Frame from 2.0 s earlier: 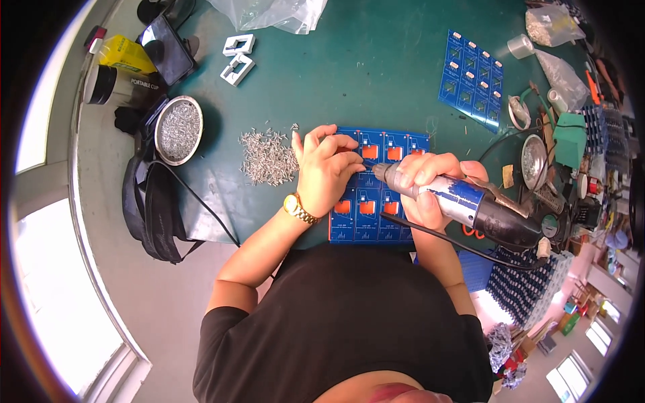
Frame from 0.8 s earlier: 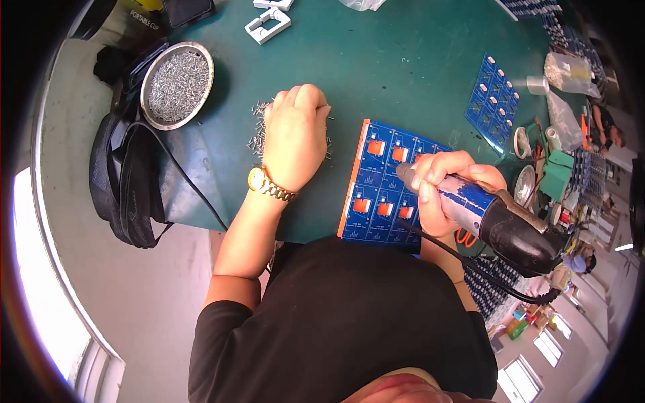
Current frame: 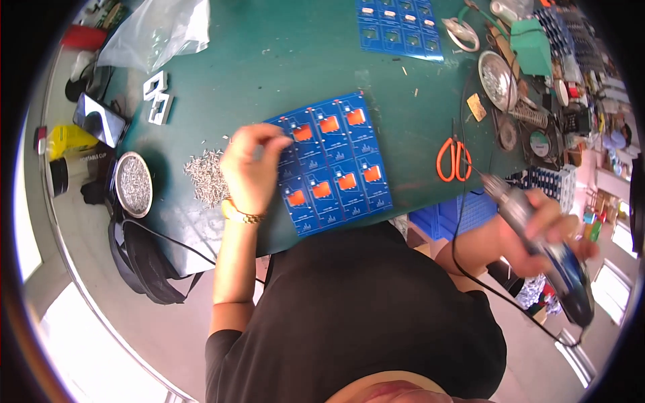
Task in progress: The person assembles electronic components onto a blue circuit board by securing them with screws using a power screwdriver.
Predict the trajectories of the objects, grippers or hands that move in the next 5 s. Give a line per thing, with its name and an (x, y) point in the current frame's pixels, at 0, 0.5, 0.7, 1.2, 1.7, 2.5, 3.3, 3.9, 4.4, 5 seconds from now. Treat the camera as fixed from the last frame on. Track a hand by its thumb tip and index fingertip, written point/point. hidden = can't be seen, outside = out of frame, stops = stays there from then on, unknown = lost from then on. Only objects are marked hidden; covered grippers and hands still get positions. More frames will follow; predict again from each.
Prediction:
blue and black power screwdriver: (539, 242) (500, 230) (496, 232) (508, 240) (504, 243) (480, 211) (470, 215) (472, 206) (474, 204) (472, 197)
small silver screw: (290, 141) (378, 154) (378, 153) (383, 150) (377, 154) (375, 156) (378, 159) (381, 161) (381, 162) hidden
left hand: (284, 138)/(274, 135) (373, 151)/(373, 151) (372, 152)/(370, 150) (376, 148)/(374, 142) (368, 152)/(370, 149) (368, 155)/(368, 150) unknown
right hand: (542, 279)/(593, 253) (458, 249)/(535, 215) (451, 227)/(533, 225) (472, 260)/(539, 228) (489, 264)/(543, 222) (472, 237)/(503, 178) (443, 230)/(489, 177) (461, 244)/(501, 180) (472, 247)/(504, 184) (428, 211)/(475, 164)

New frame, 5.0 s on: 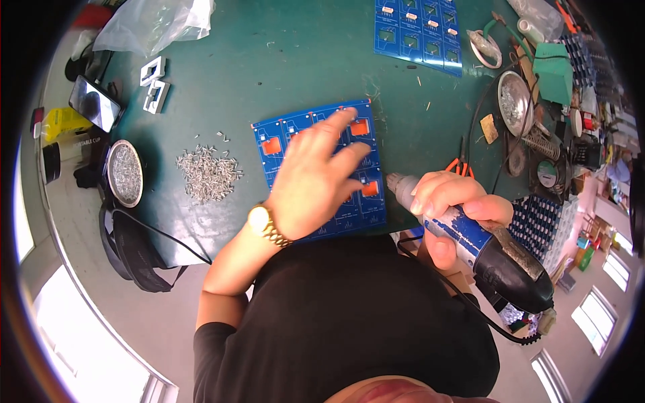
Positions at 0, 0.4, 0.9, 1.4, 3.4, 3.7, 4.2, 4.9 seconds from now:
blue and black power screwdriver: (470, 239) (451, 234) (479, 202) (502, 243) (477, 237) (476, 193) (481, 165) (439, 235)
left hand: (353, 184)/(363, 149) (203, 123)/(220, 111) (218, 129)/(209, 129) (222, 131)/(215, 130) (275, 48)/(262, 26) (289, 73)/(269, 33) (242, 56)/(241, 55) (265, 55)/(276, 52)
right hand: (421, 243)/(479, 208) (390, 216)/(437, 190) (447, 195)/(491, 156) (469, 251)/(514, 219) (439, 217)/(476, 204) (443, 172)/(479, 169) (448, 152)/(484, 140) (400, 222)/(442, 199)

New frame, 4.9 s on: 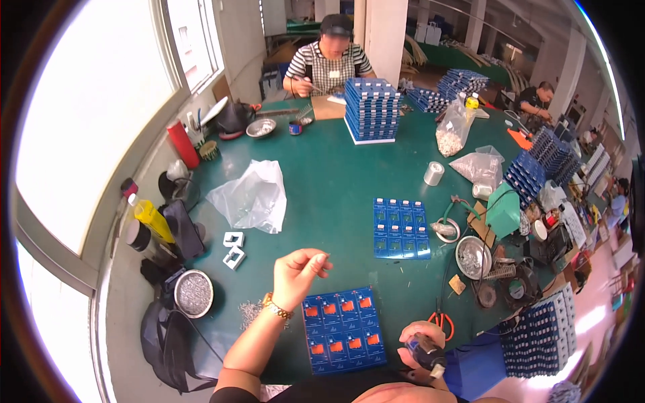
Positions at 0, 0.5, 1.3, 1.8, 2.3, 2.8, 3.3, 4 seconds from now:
blue and black power screwdriver: (422, 352) (446, 335) (450, 328) (459, 325) (456, 317) (442, 329) (444, 321) (451, 324)
left hand: (322, 256)/(326, 256) (308, 265)/(301, 246) (289, 246)/(280, 231) (318, 155)/(309, 152) (325, 158)/(324, 157) (320, 163)/(319, 163) (295, 249)/(295, 239) (262, 313)/(256, 312)
right hand: (396, 351)/(417, 327) (419, 342)/(435, 315) (423, 326)/(445, 305) (438, 326)/(456, 302) (435, 318)/(452, 296) (415, 331)/(434, 305) (414, 328)/(433, 301) (418, 328)/(439, 304)

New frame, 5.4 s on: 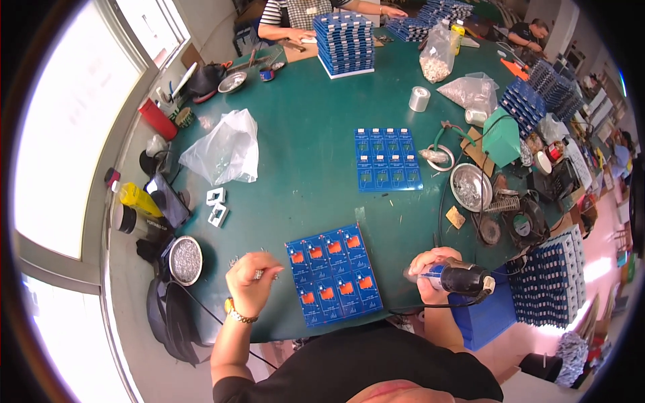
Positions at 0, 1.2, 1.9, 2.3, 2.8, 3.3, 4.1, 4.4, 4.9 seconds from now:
blue and black power screwdriver: (448, 278) (455, 290) (435, 297) (421, 291) (407, 292) (396, 293) (392, 276) (415, 283) (439, 298)
small silver screw: (281, 268) (364, 266) (358, 275) (355, 278) (359, 277) hidden hidden hidden hidden
left hand: (279, 268)/(274, 266) (359, 264)/(357, 259) (352, 274)/(352, 269) (349, 279)/(350, 273) (353, 279)/(353, 274) (333, 300)/(335, 281) (345, 312)/(354, 295) (302, 291)/(300, 278) (258, 268)/(253, 269)
right hand: (414, 280)/(438, 251) (440, 297)/(464, 260) (412, 310)/(440, 271) (409, 314)/(433, 269) (393, 314)/(414, 269) (364, 291)/(377, 268) (358, 281)/(367, 251) (379, 288)/(392, 265) (404, 305)/(423, 280)

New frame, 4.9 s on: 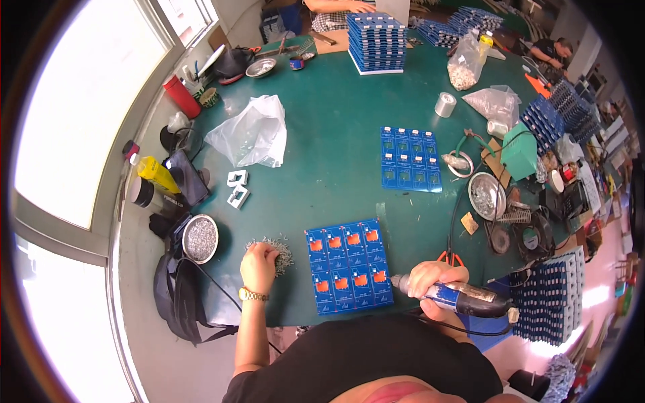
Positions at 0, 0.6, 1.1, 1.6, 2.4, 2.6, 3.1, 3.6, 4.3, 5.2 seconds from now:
blue and black power screwdriver: (453, 296) (448, 288) (448, 270) (442, 290) (429, 284) (428, 283) (426, 282) (414, 276) (396, 275) (428, 295)
small silver screw: hidden (308, 243) (343, 247) (339, 237) (368, 265) (369, 267) (369, 270) hidden hidden hidden
left hand: (274, 253)/(270, 253) (299, 248)/(302, 244) (336, 249)/(339, 245) (332, 241)/(333, 237) (361, 265)/(362, 262) (361, 266)/(361, 265) (362, 269)/(364, 266) (311, 247)/(302, 233) (281, 246)/(278, 241) (279, 251)/(278, 249)
right hand: (420, 300)/(442, 277) (414, 290)/(437, 264) (414, 269)/(442, 241) (416, 287)/(450, 256) (404, 281)/(435, 253) (403, 283)/(434, 254) (405, 290)/(433, 257) (382, 275)/(402, 246) (373, 281)/(392, 252) (413, 310)/(435, 273)

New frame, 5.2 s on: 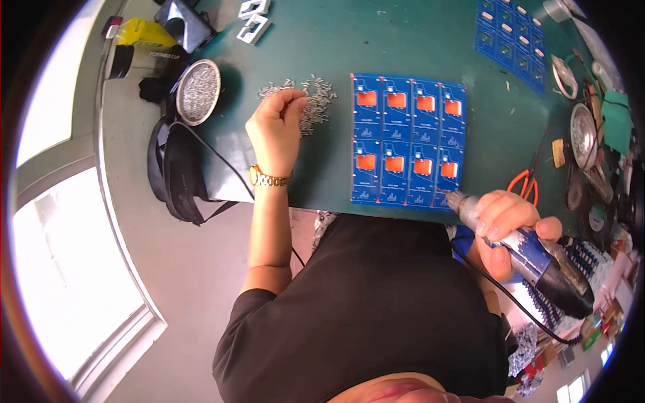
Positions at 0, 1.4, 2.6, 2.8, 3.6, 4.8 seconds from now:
blue and black power screwdriver: (524, 252) (516, 221) (504, 208) (486, 217) (465, 207) (548, 235)
small silver screw: (306, 97) (411, 151) hidden hidden hidden hidden
left hand: (303, 101)/(302, 97) (401, 150)/(404, 144) (384, 138)/(387, 130) (319, 113)/(314, 103) (299, 112)/(297, 105) (381, 97)/(383, 88)
right hand: (492, 258)/(551, 227) (484, 217)/(560, 191) (445, 197)/(515, 170) (433, 206)/(497, 186) (409, 184)/(441, 153) (520, 233)/(565, 202)

